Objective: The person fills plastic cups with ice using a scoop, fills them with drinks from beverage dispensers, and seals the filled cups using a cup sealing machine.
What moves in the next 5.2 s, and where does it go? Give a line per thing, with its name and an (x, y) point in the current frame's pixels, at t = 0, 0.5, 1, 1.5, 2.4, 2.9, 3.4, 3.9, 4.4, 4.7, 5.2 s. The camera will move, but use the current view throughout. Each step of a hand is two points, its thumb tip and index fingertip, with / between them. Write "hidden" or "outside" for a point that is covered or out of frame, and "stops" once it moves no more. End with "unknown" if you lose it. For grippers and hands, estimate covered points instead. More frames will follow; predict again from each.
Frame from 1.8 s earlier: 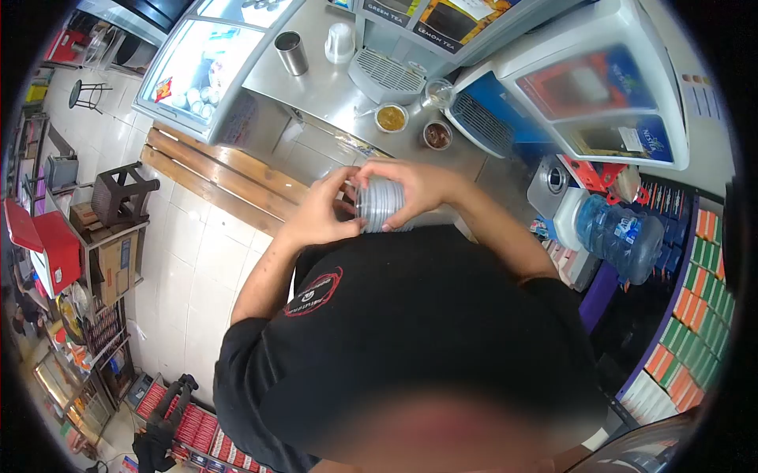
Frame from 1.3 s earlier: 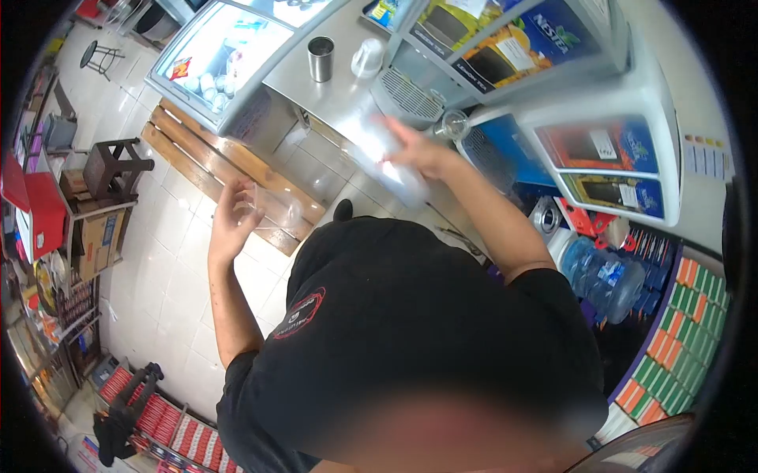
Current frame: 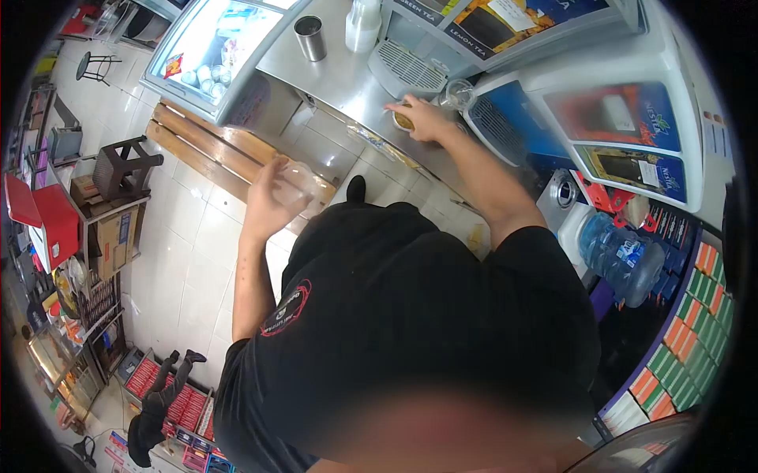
clear plastic cup: (295, 186) (311, 188) (349, 162) (373, 159) (384, 138) (368, 147) (350, 146) (344, 152) (426, 146) (541, 184) (586, 204)
clear plastic cup with loose film: (405, 119) (406, 118) (405, 129) (395, 150) (426, 128) (485, 120) (478, 98) (459, 94) stops
left hand: (305, 197)/(287, 163) (327, 203)/(301, 162) (366, 180)/(333, 123) (398, 179)/(361, 104) (408, 168)/(373, 92) (380, 168)/(364, 112) (364, 165)/(343, 115) (361, 170)/(341, 121) (429, 165)/(445, 122) (541, 205)/(558, 172) (583, 218)/(594, 197)
right hand: (415, 134)/(386, 109) (408, 134)/(400, 103) (408, 158)/(402, 100) (411, 166)/(387, 124) (433, 145)/(395, 99) (474, 133)/(492, 94) (465, 103)/(495, 86) (448, 105)/(475, 83) (478, 187)/(489, 180) (545, 228)/(537, 224) (544, 233)/(543, 227)

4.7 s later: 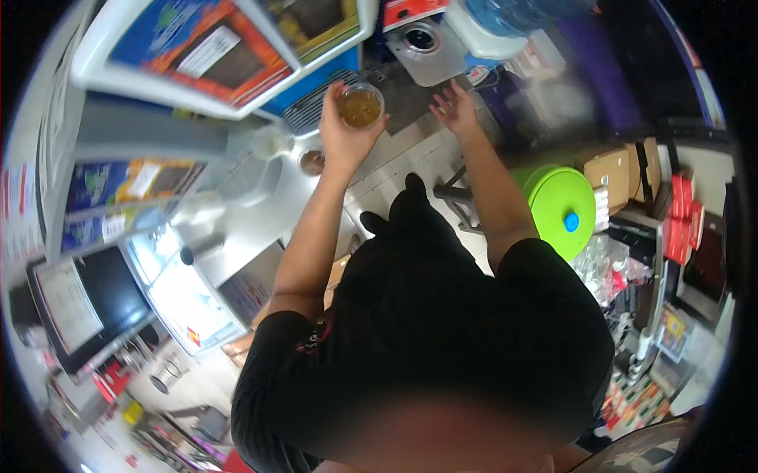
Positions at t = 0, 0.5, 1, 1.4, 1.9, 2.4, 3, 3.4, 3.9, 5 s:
clear plastic cup: (359, 106) (427, 25) (430, 36) (470, 34) hidden hidden hidden hidden hidden hidden
metal sliding tray of the cup sealer: (426, 51) (426, 51) (426, 51) (431, 60) (411, 40) (397, 29) (416, 38) (415, 36) (414, 37) (399, 26)
metal cup holder ring: (420, 38) (420, 38) (420, 38) (420, 38) (419, 22) (421, 23) (424, 24) (421, 22) (419, 21) hidden
left hand: (384, 117)/(342, 86) (447, 33)/(419, 12) (437, 45)/(412, 27) (470, 18)/outside outside outside outside outside outside outside
right hand: (449, 83)/(447, 87) (459, 83)/(452, 81) (464, 82)/(454, 80) (448, 81)/(441, 80) (427, 53)/(422, 52) (412, 35)/(410, 37) (428, 50)/(427, 52) (427, 46)/(424, 48) (426, 46)/(421, 46) (408, 32)/(402, 33)

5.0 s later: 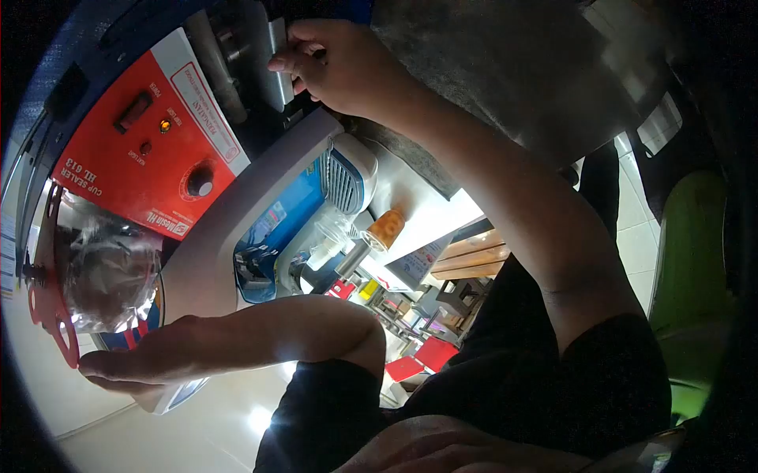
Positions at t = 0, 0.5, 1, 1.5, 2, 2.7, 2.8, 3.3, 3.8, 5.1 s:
clear plastic cup: hidden hidden hidden hidden hidden hidden hidden (317, 61) (235, 168) (233, 156)
metal sliding tray of the cup sealer: (263, 57) (287, 61) (287, 61) (287, 61) (287, 61) (287, 61) (292, 66) (355, 84) stops
metal cup holder ring: hidden hidden hidden hidden hidden hidden hidden (311, 67) (233, 166) (213, 178)
sealing film roll with red holders: (109, 270) (87, 291) stops
left hand: (65, 348)/(72, 340) (203, 344)/(170, 315) (296, 129)/(290, 57) (293, 128)/(301, 49) (293, 124)/(306, 51) (293, 129)/(320, 55) (286, 134)/(310, 56) (375, 156)/(416, 107) (331, 232)/(274, 185) (285, 136)/(230, 155)
right hand: (275, 64)/(279, 64) (362, 201)/(368, 176) unknown

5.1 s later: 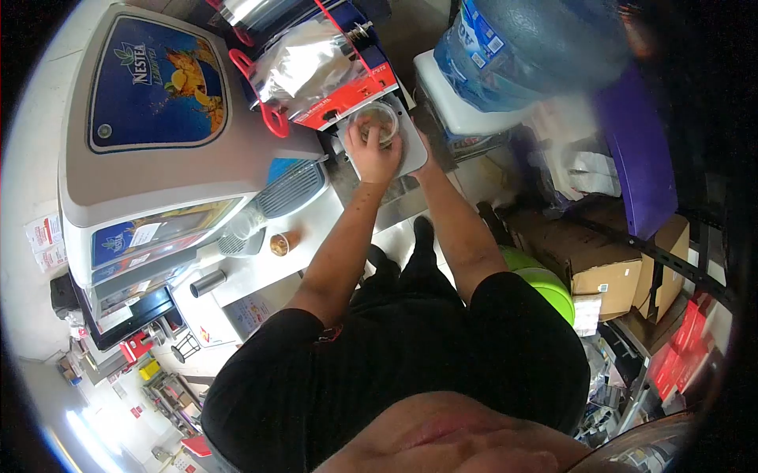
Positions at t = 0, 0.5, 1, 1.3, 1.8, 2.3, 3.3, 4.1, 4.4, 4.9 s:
clear plastic cup: (375, 125) (360, 149) (329, 247) (258, 347) (345, 400) (494, 358) (536, 372) (505, 335) (503, 347) (342, 360)
metal cup holder ring: (375, 124) (362, 150) (341, 235) (292, 314) (346, 246) (376, 125) hidden (375, 122) stops
left hand: (392, 136)/(381, 125) (379, 165)/(352, 142) (357, 278)/(300, 188) (311, 336)/(281, 274) (357, 275)/(346, 225) (392, 131)/(362, 115) (388, 134)/(369, 120) (388, 138)/(384, 133) (397, 150)/(383, 132) (344, 299)/(354, 276)
right hand: (412, 118)/(388, 116) (406, 169)/(416, 136) (346, 253)/(358, 194) (307, 353)/(307, 255) (372, 364)/(428, 322) (467, 332)/(520, 323) (503, 349)/(550, 347) (483, 323)/(530, 311) (480, 334)/(542, 319) (357, 334)/(386, 299)

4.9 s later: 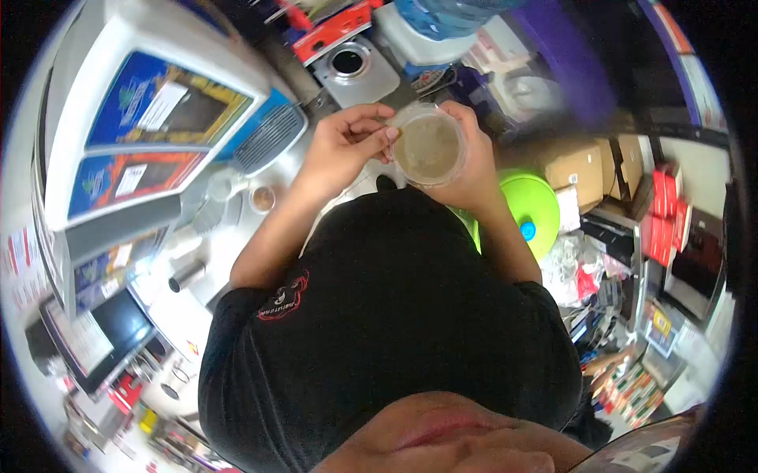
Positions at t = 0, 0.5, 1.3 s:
clear plastic cup: (428, 147) (337, 167) (229, 265)
left hand: (392, 134)/(394, 118) (317, 199)/(299, 152) (241, 263)/(213, 258)
right hand: (410, 170)/(436, 111) (312, 196)/(338, 132) (268, 242)/(249, 197)

